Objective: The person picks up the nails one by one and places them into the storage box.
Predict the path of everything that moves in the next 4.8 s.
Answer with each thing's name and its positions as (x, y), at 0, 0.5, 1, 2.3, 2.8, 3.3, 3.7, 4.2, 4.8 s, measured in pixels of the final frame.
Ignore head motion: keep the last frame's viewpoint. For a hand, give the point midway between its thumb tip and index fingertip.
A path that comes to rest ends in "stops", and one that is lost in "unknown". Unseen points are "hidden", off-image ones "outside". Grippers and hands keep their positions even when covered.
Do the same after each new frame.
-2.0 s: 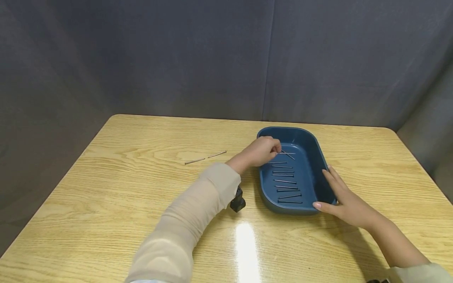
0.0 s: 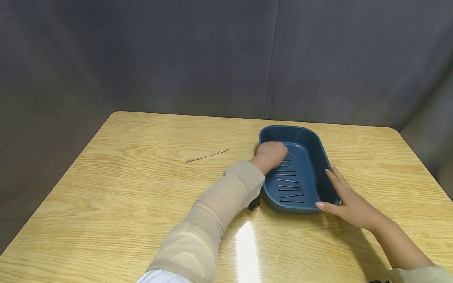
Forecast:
left hand: (279, 155) (278, 155) (277, 156) (284, 148) (281, 144) (270, 145) (260, 147) (250, 149) (237, 150)

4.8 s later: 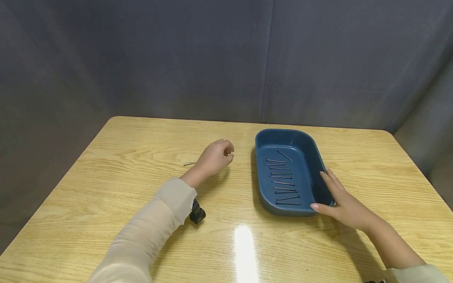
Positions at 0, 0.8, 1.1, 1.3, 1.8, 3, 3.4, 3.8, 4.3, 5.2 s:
thin metal nail: (190, 164) (190, 164) (190, 164) (190, 164) (190, 164) hidden (204, 161) (216, 157) (234, 153) (262, 153)
left hand: (234, 153) (214, 158) (208, 160) (206, 160) (199, 161) unknown

